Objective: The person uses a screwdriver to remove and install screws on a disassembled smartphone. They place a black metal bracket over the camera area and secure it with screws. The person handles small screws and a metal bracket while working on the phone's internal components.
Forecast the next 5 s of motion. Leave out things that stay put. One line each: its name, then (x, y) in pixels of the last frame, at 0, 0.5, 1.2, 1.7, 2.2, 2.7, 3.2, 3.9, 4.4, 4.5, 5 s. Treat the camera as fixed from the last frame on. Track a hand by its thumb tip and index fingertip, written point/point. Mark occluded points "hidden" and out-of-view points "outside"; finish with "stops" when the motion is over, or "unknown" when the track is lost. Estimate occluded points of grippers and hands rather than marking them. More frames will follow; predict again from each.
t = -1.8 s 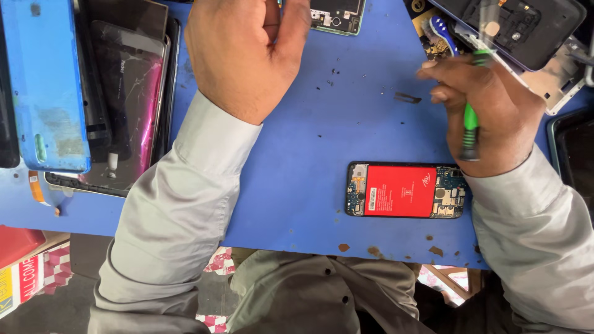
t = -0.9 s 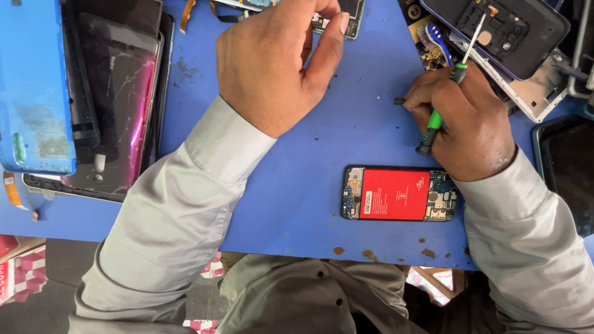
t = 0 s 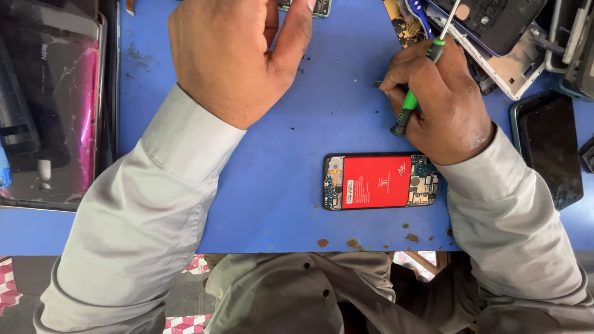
green and black screwdriver: (427, 69) (424, 72) (453, 73) (470, 82) (484, 90) (502, 84) (504, 97) (503, 83) (483, 76) (480, 75) (475, 73)
small slotted metal bracket: (378, 83) (380, 83) (385, 83) (384, 95) (392, 95) (395, 81) (403, 87) (406, 96) (403, 108) (402, 110) (408, 109)
left hand: outside/(283, 4) (306, 6)/(278, 34) (341, 57)/(331, 36) (377, 104)/(364, 83) (383, 100)/(376, 89) (384, 80)/(373, 76) (394, 88)/(382, 85) (397, 93)/(391, 88) (401, 102)/(394, 89) (401, 100)/(395, 85) (399, 108)/(412, 92)
right hand: (400, 91)/(394, 81) (399, 97)/(393, 85) (392, 82)/(415, 82) (385, 98)/(427, 77) (392, 104)/(438, 84) (407, 101)/(462, 75) (403, 106)/(457, 89) (415, 109)/(464, 76) (411, 114)/(454, 75) (409, 118)/(453, 75) (409, 120)/(445, 71)

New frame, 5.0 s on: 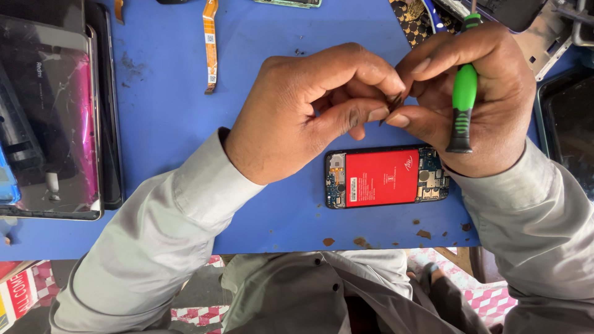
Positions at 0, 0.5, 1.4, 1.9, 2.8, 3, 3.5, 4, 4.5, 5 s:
small slotted metal bracket: (392, 108) (402, 96) (402, 97) (407, 98) (411, 101) (410, 100) (409, 102) (411, 104) (410, 113) (414, 115)
left hand: (380, 107)/(392, 89) (391, 121)/(402, 79) (389, 115)/(378, 107) (395, 115)/(376, 107) (401, 117)/(376, 114) (405, 118)/(373, 116) (401, 120)/(374, 116) (396, 119)/(374, 112) (387, 122)/(377, 112) (396, 116)/(387, 106)
right hand: (396, 119)/(433, 61) (398, 112)/(433, 61) (416, 103)/(454, 56) (413, 103)/(454, 58) (417, 107)/(448, 66) (417, 107)/(448, 66) (416, 110)/(446, 66) (416, 111)/(443, 70) (417, 118)/(441, 78) (416, 119)/(442, 80)

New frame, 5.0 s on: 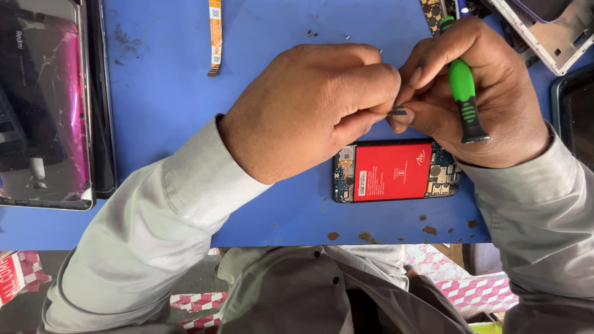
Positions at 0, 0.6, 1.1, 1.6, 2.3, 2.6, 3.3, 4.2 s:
green and black screwdriver: (458, 63) (459, 63) (460, 61) (463, 64) (461, 55) (467, 57) (532, 39) (556, 44)
small slotted metal bracket: (397, 112) (402, 112) (400, 106) (404, 108) (407, 109) (408, 107) (394, 34) (463, 31)
left hand: (380, 113)/(370, 103) (385, 115)/(375, 105) (381, 119)/(369, 94) (385, 116)/(376, 100) (373, 111)/(374, 107) (389, 113)/(382, 95) (382, 51)/(363, 41) (403, 58)/(390, 36)
right hand: (400, 115)/(425, 78) (403, 113)/(429, 77) (405, 114)/(428, 72) (405, 114)/(430, 71) (409, 108)/(430, 67) (414, 111)/(436, 69) (466, 62)/(500, 43) (476, 46)/(491, 41)

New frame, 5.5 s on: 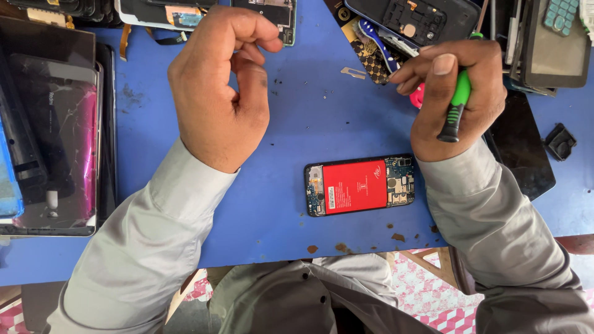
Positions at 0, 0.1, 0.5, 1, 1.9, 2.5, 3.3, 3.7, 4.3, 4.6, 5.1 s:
green and black screwdriver: (466, 72) (465, 70) (405, 67) (405, 71) (413, 76) (437, 80) (532, 54) (490, 41) (545, 55) (474, 79) (463, 90)
small slotted metal bracket: (353, 72) (353, 72) (351, 70) (345, 69) (340, 68) stops
black camera-area cover plate: (414, 19) (414, 19) (414, 19) (414, 19) (414, 19) (414, 19) (414, 19) (424, 24) (430, 32) (374, 68) (357, 94)
left hand: (242, 58)/(263, 40) (251, 53)/(265, 37) (268, 49)/(267, 39) (263, 50)/(261, 36) (268, 59)/(281, 45) (267, 82)/(290, 52) (256, 40)/(255, 39) (262, 53)/(255, 50) (296, 81)/(288, 69) (341, 129)/(326, 94) (331, 101)/(323, 92)
right hand: (445, 60)/(437, 58) (442, 59)/(435, 56) (375, 79)/(373, 75) (375, 80)/(372, 80) (395, 83)/(380, 81) (410, 74)/(399, 74) (510, 35)/(506, 23) (445, 50)/(458, 31) (463, 48)/(487, 41) (393, 87)/(430, 76) (411, 108)/(421, 87)

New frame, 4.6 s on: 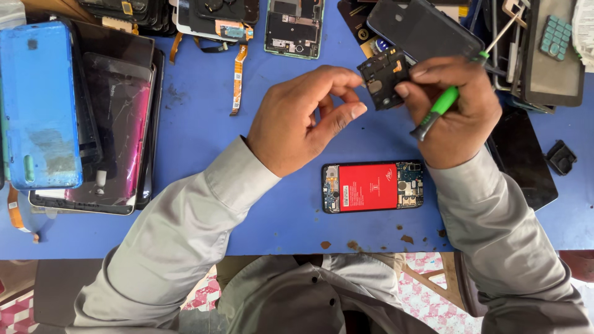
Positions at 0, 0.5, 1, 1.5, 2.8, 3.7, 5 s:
green and black screwdriver: (464, 78) (454, 83) (459, 83) (450, 87) (496, 73) (535, 275) (440, 233)
black camera-area cover plate: (385, 78) (371, 98) (385, 99) (381, 100) (412, 75) (448, 210) (392, 198)
opened smartphone with red battery: (372, 186) (372, 186) (372, 186) (372, 186) (367, 179) (347, 190) (354, 182)
left hand: (361, 111)/(351, 84) (353, 92)/(347, 85) (377, 112)/(369, 113) (372, 116)/(372, 119) (377, 199)/(387, 176) (334, 247)/(329, 214) (334, 231)/(324, 190)
right hand: (402, 85)/(431, 75) (415, 95)/(423, 82) (422, 132)/(421, 74) (391, 138)/(412, 76) (410, 103)/(462, 63) (436, 278)/(486, 247) (389, 249)/(412, 221)

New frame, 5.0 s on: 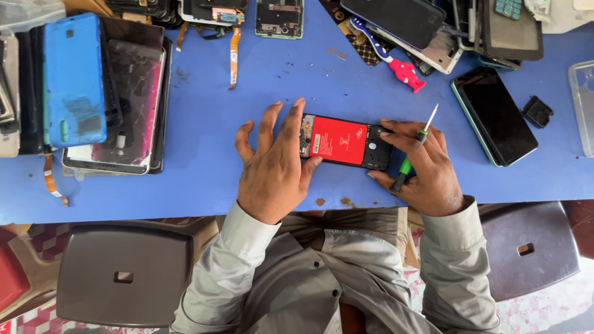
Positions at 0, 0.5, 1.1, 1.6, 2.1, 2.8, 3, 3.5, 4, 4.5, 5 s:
green and black screwdriver: (415, 148) (412, 146) (404, 140) (405, 138) (411, 137) (406, 135) (405, 135) (424, 135) (425, 138) (436, 143) (437, 142)
black camera-area cover plate: (378, 148) (376, 146) (371, 140) (372, 140) (374, 139) (373, 136) (373, 136) (373, 135) (381, 149) (391, 148) (391, 150)
opened smartphone with red battery: (343, 142) (342, 142) (336, 137) (338, 140) (339, 138) (339, 135) (339, 136) (339, 142) (349, 152) (358, 148) (360, 150)
left hand: (317, 159)/(298, 105) (320, 165)/(295, 103) (317, 166)/(294, 103) (319, 172)/(298, 107) (321, 171)/(306, 113) (322, 169)/(309, 119) (323, 170)/(311, 119) (321, 175)/(314, 118) (322, 167)/(333, 133) (326, 155)/(338, 137) (330, 158)/(343, 139)
right hand: (372, 177)/(387, 138) (369, 175)/(382, 134) (364, 171)/(374, 130) (364, 170)/(372, 127) (367, 169)/(380, 127) (366, 166)/(376, 126) (364, 165)/(375, 125) (376, 167)/(399, 117) (384, 147)/(401, 126) (387, 152)/(405, 139) (387, 157)/(407, 140)

